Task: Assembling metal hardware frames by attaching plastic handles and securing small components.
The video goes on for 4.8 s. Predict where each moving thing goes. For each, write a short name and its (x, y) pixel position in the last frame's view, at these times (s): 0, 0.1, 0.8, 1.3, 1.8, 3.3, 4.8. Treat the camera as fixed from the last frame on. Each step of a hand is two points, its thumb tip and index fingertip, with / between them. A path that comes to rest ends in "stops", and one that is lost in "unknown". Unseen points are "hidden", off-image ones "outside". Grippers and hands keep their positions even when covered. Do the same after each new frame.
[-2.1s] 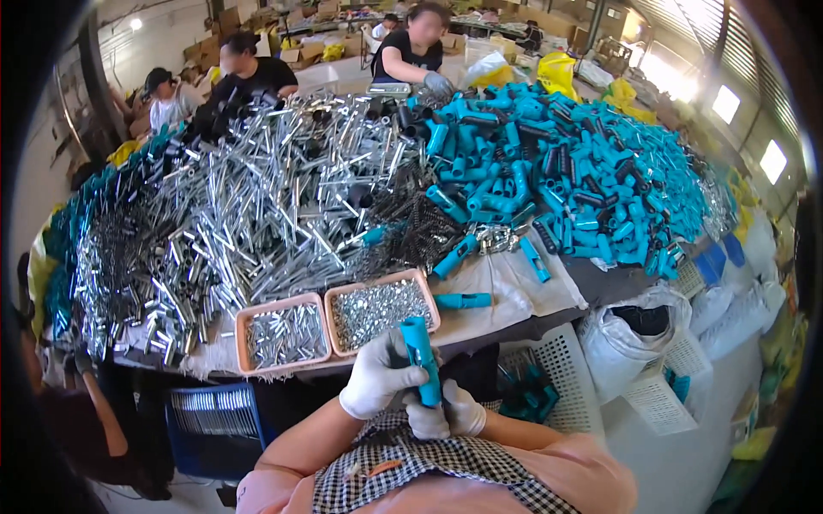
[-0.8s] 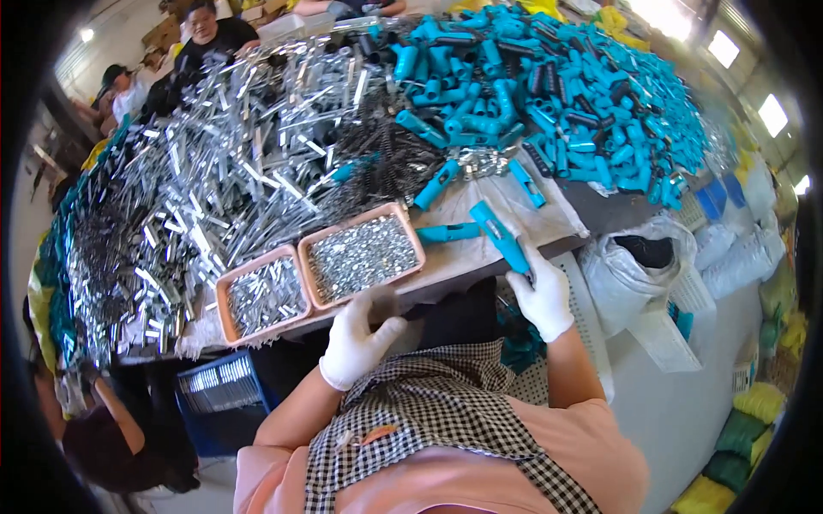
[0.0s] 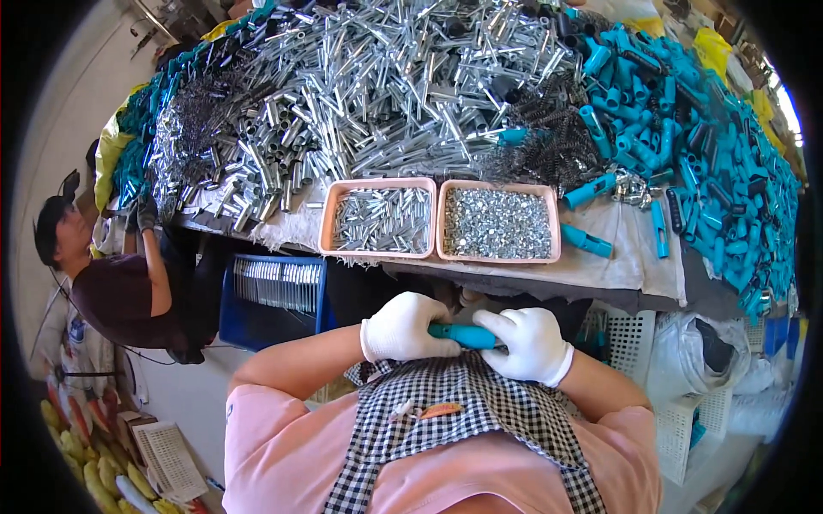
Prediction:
teal and black grip with metal tube: (465, 335) (471, 330) (511, 289) (504, 282) (497, 318) (519, 298) (572, 247)
left hand: (455, 353)/(440, 330) (459, 347)/(449, 322) (477, 227)/(467, 226) (477, 238)/(481, 233) (470, 320)/(490, 292) (499, 293)/(497, 286) (523, 111)/(504, 91)
right hand: (486, 353)/(478, 314) (486, 349)/(480, 300) (527, 323)/(531, 284) (519, 315)/(524, 277) (509, 338)/(500, 302) (525, 312)/(506, 279) (592, 271)/(566, 256)

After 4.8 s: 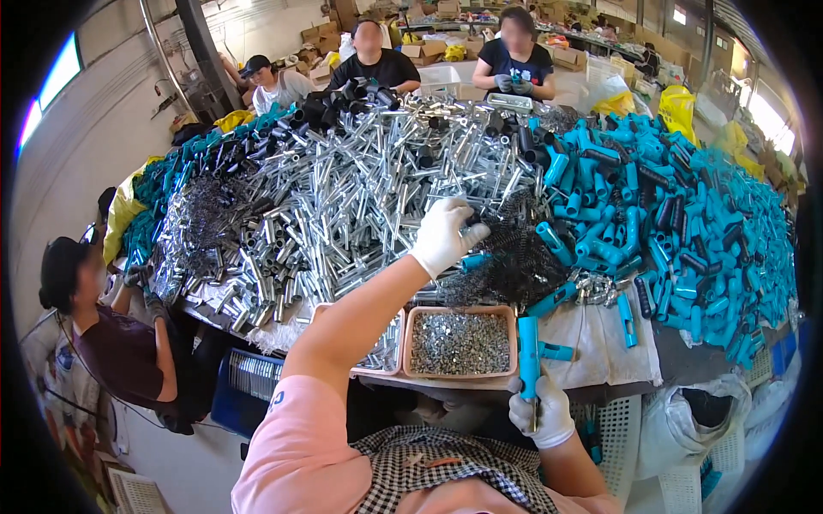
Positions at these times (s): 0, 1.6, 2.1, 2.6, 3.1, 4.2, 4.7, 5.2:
teal and black grip with metal tube: (529, 357) (434, 426) (444, 411) (437, 395) (451, 401) (437, 388) (433, 414) (426, 420)
teal pistol-shaped plastic handle: hidden hidden hidden hidden hidden (592, 286) (477, 421) (464, 423)
left hand: (483, 237)/(467, 218) (452, 372)/(457, 370) (456, 405)/(462, 401) (457, 408)/(453, 407) (457, 414)/(450, 394) (443, 404)/(435, 380) (427, 435)/(423, 414) (417, 439)/(419, 423)
right hand: (546, 377)/(524, 365) (429, 425)/(414, 428) (534, 303)/(543, 281) (552, 278)/(559, 284) (498, 397)/(492, 384) (583, 293)/(584, 275) (479, 435)/(460, 413) (463, 431)/(446, 423)

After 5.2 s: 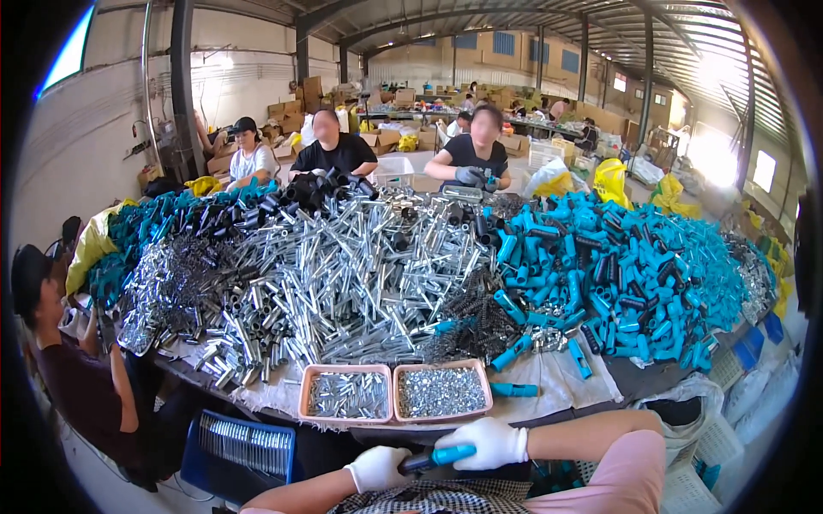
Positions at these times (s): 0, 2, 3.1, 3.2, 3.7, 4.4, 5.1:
teal and black grip with metal tube: (414, 464) (427, 477) (406, 420) (413, 419) (393, 457) (428, 454) (429, 471)
teal pistol-shaped plastic handle: (454, 454) (469, 460) (436, 446) (436, 443) hidden hidden hidden
left hand: (409, 481)/(407, 468) (438, 480)/(434, 467) (380, 362)/(387, 384) (405, 371)/(406, 391) (423, 454)/(419, 468) (442, 462)/(448, 452) (446, 476)/(451, 462)
right hand: (455, 461)/(438, 457) (461, 420)/(447, 405) (434, 454)/(413, 437) (434, 460)/(415, 440) (544, 347)/(542, 348) (448, 458)/(439, 448) (459, 462)/(442, 457)

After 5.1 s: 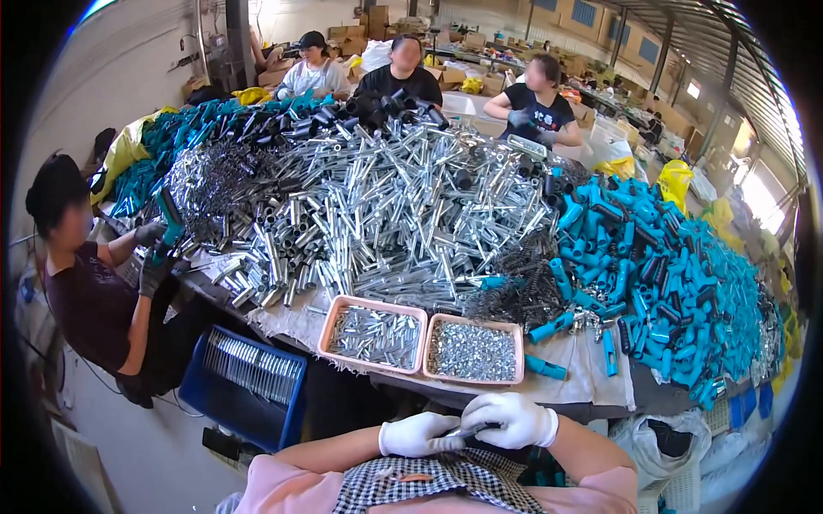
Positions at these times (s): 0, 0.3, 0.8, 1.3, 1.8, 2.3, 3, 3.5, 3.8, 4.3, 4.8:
right hand: (480, 435)/(466, 427) (479, 432)/(468, 424) (466, 434)/(460, 415) (457, 437)/(462, 427) (464, 437)/(460, 421) (472, 440)/(464, 435) (470, 436)/(477, 424) (473, 437)/(480, 419) (473, 440)/(479, 424) stops

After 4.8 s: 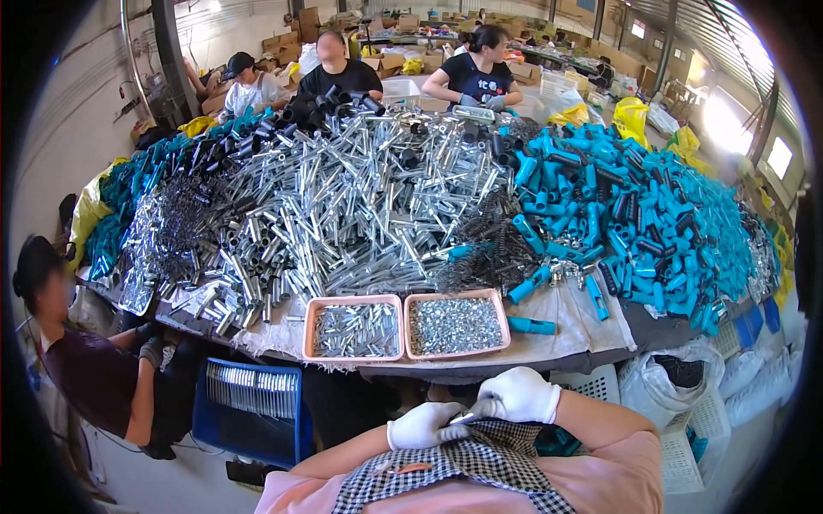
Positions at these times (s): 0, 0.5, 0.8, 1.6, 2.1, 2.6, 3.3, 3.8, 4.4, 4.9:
teal and black grip with metal tube: (457, 419) (456, 418) (454, 419) (384, 401) (448, 394) hidden hidden hidden hidden hidden
teal pistol-shaped plastic handle: hidden hidden hidden (421, 411) (476, 403) (466, 413) hidden hidden hidden hidden
left hand: (467, 435)/(464, 417) (466, 432)/(462, 416) (469, 431)/(466, 411) (372, 375)/(376, 383) (440, 387)/(449, 385) unknown
right hand: (472, 420)/(476, 400) (467, 421)/(464, 404) (462, 410)/(472, 402) (443, 433)/(425, 375) (473, 400)/(464, 401) (462, 391)/(457, 390) (435, 303)/(428, 302) (481, 301)/(474, 300) (478, 313)/(471, 314) (463, 333)/(459, 336)

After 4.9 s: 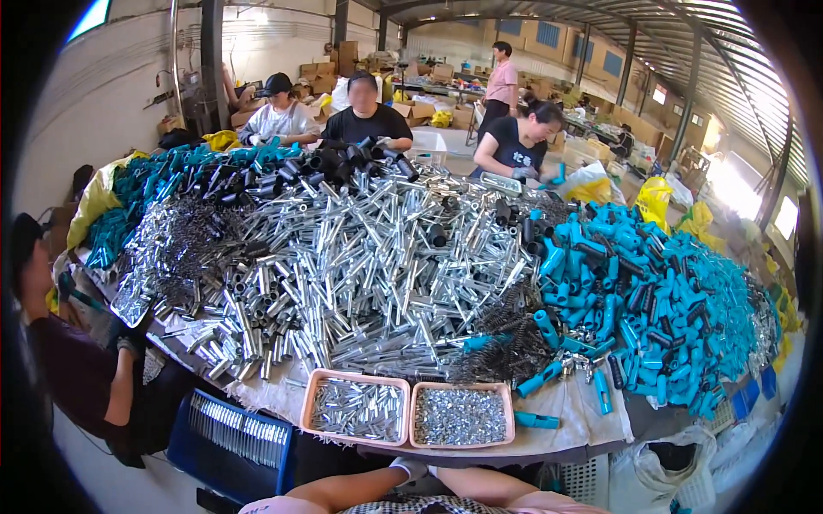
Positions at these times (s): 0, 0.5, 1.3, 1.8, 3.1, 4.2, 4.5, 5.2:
right hand: (462, 414)/(457, 416) (437, 429)/(434, 432) (426, 474)/(426, 473) (503, 511)/(493, 487) outside (469, 450)/(468, 446) (450, 438)/(449, 433) (453, 435)/(454, 427)

